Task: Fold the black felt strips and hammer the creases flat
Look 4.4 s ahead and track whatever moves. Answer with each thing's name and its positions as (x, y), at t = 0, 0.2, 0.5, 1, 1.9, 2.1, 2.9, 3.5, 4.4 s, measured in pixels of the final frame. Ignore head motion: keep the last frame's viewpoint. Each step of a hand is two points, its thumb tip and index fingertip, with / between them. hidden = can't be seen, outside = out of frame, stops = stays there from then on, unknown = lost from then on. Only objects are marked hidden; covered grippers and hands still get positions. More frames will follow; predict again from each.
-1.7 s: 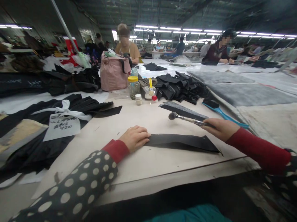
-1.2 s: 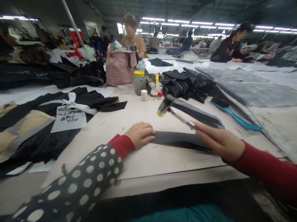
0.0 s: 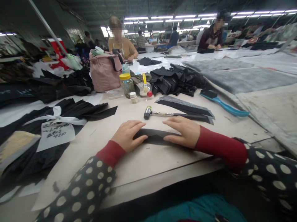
mallet with black handle: (174, 115) (174, 115) (174, 115) (174, 115) (183, 114) (186, 117) (200, 128) (181, 134) (167, 136)
left hand: (146, 135)/(146, 125) (160, 144)/(160, 130) (149, 134)/(156, 130) (151, 136)/(156, 133) (168, 143)/(167, 133) (168, 143)/(167, 133) (165, 144)/(164, 135) (164, 152)/(162, 141) (165, 155)/(163, 144)
right hand: (165, 136)/(162, 123) (160, 144)/(159, 128) (164, 137)/(159, 131) (164, 137)/(159, 136) (195, 125)/(190, 119) unknown

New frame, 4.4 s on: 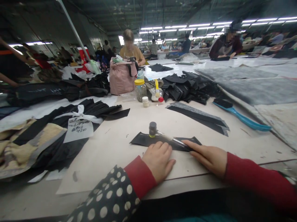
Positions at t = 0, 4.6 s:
folded black felt strip: (165, 142) (148, 141)
left hand: (174, 160)/(172, 149) (176, 134)/(170, 133)

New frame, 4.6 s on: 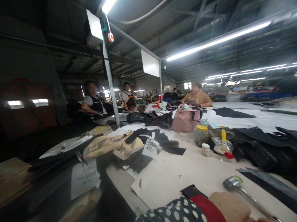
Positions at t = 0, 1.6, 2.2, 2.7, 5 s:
mallet with black handle: hidden outside outside outside (270, 211)
folded black felt strip: (204, 200) outside (254, 121) hidden hidden
left hand: outside/(246, 217) (264, 219)/(257, 213) outside outside unknown

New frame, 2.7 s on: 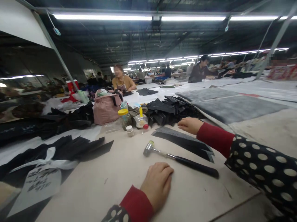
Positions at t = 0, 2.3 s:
mallet with black handle: (175, 158) (166, 155)
left hand: (170, 177)/(176, 173) outside
right hand: (179, 127)/(178, 128) (163, 156)/(160, 153)

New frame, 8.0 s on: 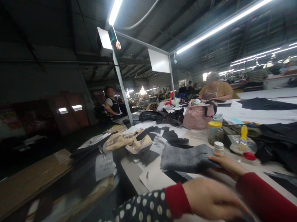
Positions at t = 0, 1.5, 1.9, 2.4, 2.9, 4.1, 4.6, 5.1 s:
grey-faced felt strip: hidden hidden hidden hidden (165, 146) (219, 166) (237, 181) (250, 199)
right hand: (206, 156)/(206, 155) (206, 171)/(201, 174) (209, 172)/(205, 176) (204, 169)/(201, 170) (201, 168)/(201, 168) unknown

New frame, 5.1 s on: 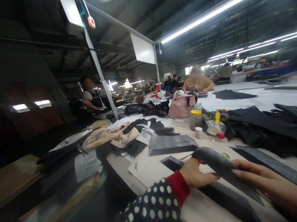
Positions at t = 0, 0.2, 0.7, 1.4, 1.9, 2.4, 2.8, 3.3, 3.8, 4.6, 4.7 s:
grey-faced felt strip: (223, 170) (214, 161) (210, 171) (203, 181) (204, 181) (204, 182) (202, 180) (199, 179) (202, 180) (205, 193) (204, 194)
left hand: (221, 178)/(218, 156) (197, 155)/(196, 147) (172, 150)/(171, 140) (168, 160)/(168, 151) (168, 160)/(168, 151) (169, 160)/(168, 152) (170, 160)/(167, 152) (169, 160)/(167, 153) (167, 160)/(169, 161) (163, 185)/(169, 180) (163, 183)/(169, 181)
right hand: (234, 169)/(226, 168) (239, 177)/(235, 176) (241, 183)/(230, 175) (233, 191)/(226, 180) (233, 190)/(225, 180) (237, 199)/(225, 184) (243, 206)/(226, 187) (241, 204)/(225, 186) (242, 207)/(237, 207) outside outside

